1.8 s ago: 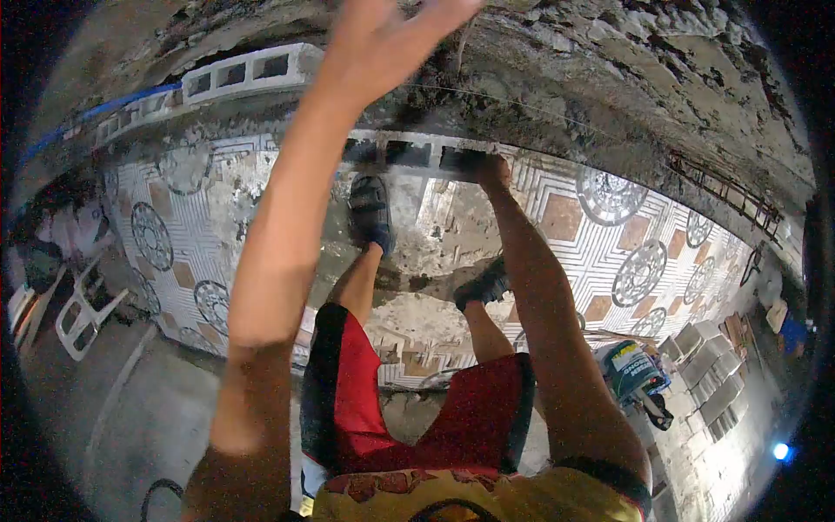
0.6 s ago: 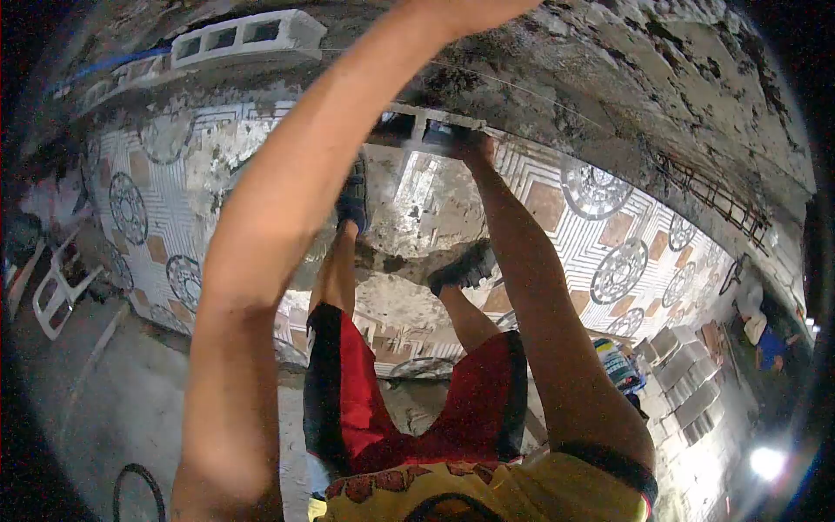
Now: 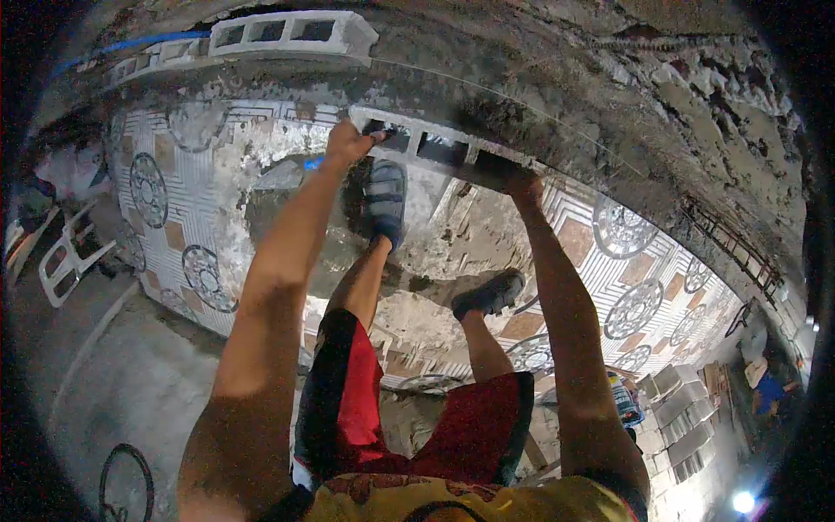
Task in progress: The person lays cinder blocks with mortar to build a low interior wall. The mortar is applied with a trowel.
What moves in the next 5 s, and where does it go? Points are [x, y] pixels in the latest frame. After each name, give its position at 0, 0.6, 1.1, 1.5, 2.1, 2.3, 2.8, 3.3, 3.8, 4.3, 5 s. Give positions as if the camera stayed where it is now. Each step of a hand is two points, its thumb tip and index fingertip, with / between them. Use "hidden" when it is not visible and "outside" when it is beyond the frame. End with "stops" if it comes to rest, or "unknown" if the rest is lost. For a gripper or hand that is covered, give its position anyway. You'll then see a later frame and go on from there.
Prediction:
three-cell gray cinder block: [444, 151] [527, 416] hidden [524, 48] [475, 42] [469, 47] stops
left hand: [382, 137]/[361, 126] [230, 390]/[210, 350] unknown
right hand: [503, 174]/[511, 166] [694, 381]/[703, 360] unknown

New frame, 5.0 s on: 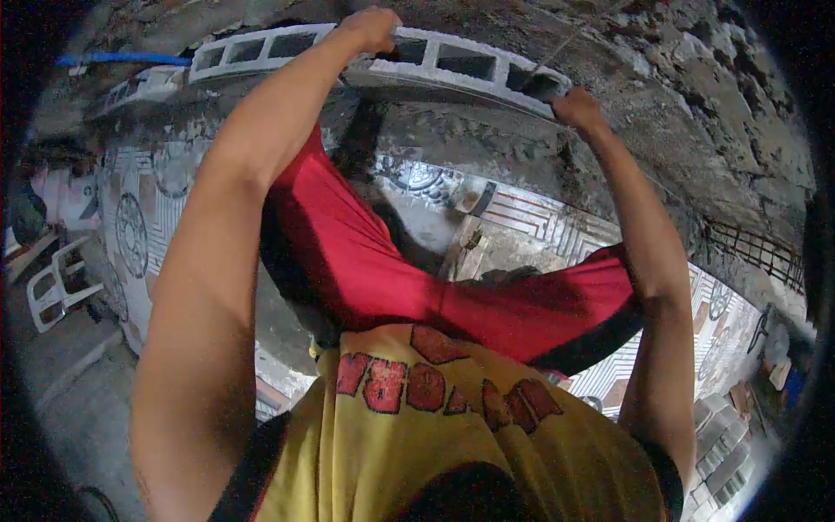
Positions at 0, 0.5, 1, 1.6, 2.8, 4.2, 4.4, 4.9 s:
left hand: [393, 50]/[393, 23] [382, 42]/[382, 28] [386, 48]/[377, 41] [383, 46]/[391, 29] [375, 50]/[377, 30] [380, 51]/[372, 30] [381, 49]/[368, 27] [378, 51]/[374, 23]

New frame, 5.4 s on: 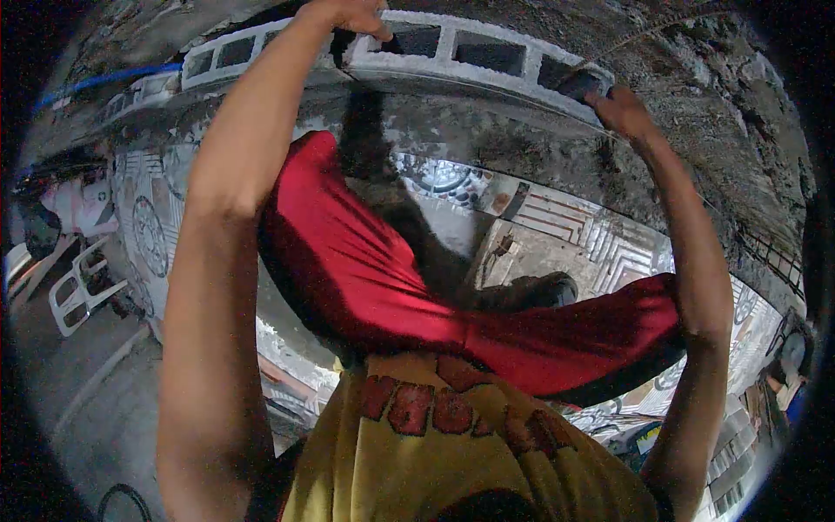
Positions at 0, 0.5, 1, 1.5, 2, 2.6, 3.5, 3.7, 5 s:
left hand: [387, 37]/[369, 28] [396, 43]/[384, 19] [392, 38]/[372, 4] [375, 26]/[369, 16] [365, 19]/[359, 2] [387, 15]/[383, 15] [283, 486]/[287, 479] [241, 496]/[265, 492] [144, 441]/[139, 402]
right hand: [587, 94]/[610, 106] [590, 101]/[606, 107] [591, 97]/[613, 119] [503, 82]/[517, 82] outside [422, 112]/[424, 110] outside/[363, 521] outside [259, 234]/[269, 220]

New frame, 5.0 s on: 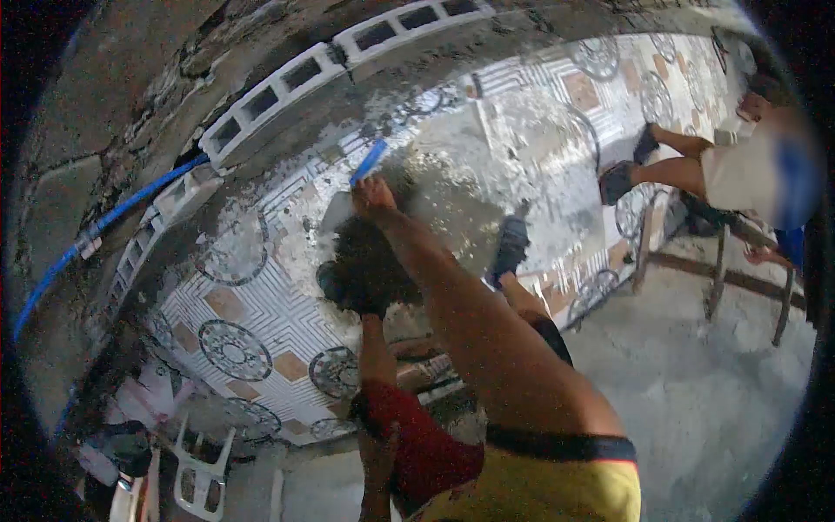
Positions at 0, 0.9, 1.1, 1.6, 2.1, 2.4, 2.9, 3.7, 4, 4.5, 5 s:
broken two-cell cinder block: hidden hidden hidden hidden [727, 148] [727, 148] [727, 148] [728, 151] [723, 148] [740, 147] [748, 124]
left hand: [398, 427]/[362, 410] [385, 376]/[367, 377] [647, 125]/[616, 120] unknown
right hand: [359, 205]/[357, 192] [648, 256]/[634, 248] [717, 197]/[706, 201] unknown

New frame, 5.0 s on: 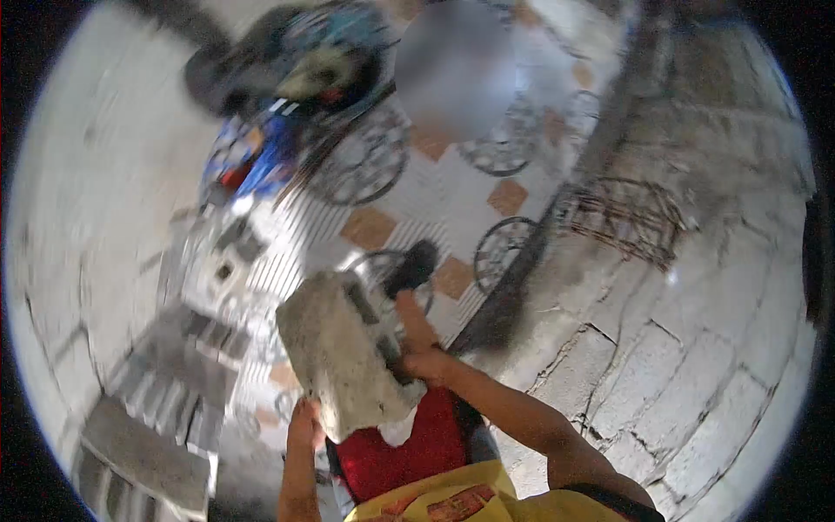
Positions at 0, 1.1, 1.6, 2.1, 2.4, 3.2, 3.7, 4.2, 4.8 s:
broken two-cell cinder block: [346, 355] [613, 78] [638, 70] [625, 87] [621, 87] [618, 78] [576, 89] [540, 144] [497, 180]
left hand: [319, 406]/[317, 397] [650, 62]/[627, 60] [665, 70]/[655, 68] [643, 83]/[637, 82] [637, 83]/[631, 81] [641, 75]/[632, 71] [607, 92]/[594, 87] [571, 150]/[559, 145] [523, 188]/[517, 175]
right hand: [385, 365]/[378, 349] [658, 95]/[652, 96] [669, 91]/[666, 90] [650, 99]/[645, 102] [635, 83]/[630, 88] [630, 77]/[625, 81] [591, 58]/[582, 60] [568, 64]/[557, 62] [553, 189]/[545, 186]

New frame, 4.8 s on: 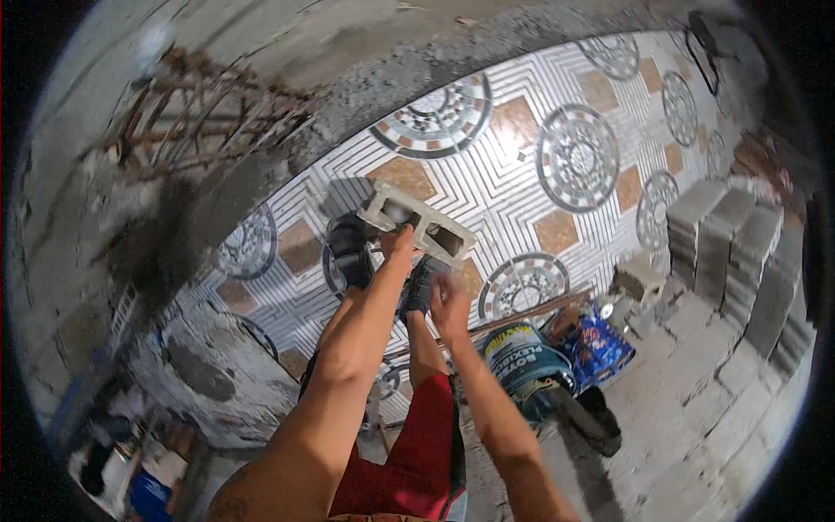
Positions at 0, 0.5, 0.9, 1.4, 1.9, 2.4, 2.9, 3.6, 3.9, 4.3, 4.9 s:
broken two-cell cinder block: [417, 223] [361, 272] [330, 292] [333, 294] [354, 296] [349, 307] [230, 334] [128, 334] [121, 318] [119, 296] [134, 282]
crumpled clear plastic wad: hidden hidden hidden hidden [87, 150] [80, 188] [83, 198] hidden hidden hidden hidden
left hand: [408, 226]/[401, 234] [357, 287]/[363, 291] [317, 333]/[311, 319] [288, 335]/[291, 329] [71, 194]/[69, 180] [72, 246]/[70, 232] [210, 386]/[227, 377] [147, 339]/[148, 319] [140, 325]/[140, 302] [138, 298]/[153, 285] [146, 284]/[152, 276]
right hand: [434, 284]/[436, 281] [362, 281]/[377, 273] [331, 297]/[343, 297] [330, 309]/[342, 305] [348, 306]/[370, 304] [349, 317]/[368, 309] [231, 343]/[232, 328] [121, 357]/[119, 355] [118, 340]/[112, 332] [114, 319]/[110, 316] [132, 294]/[128, 290]

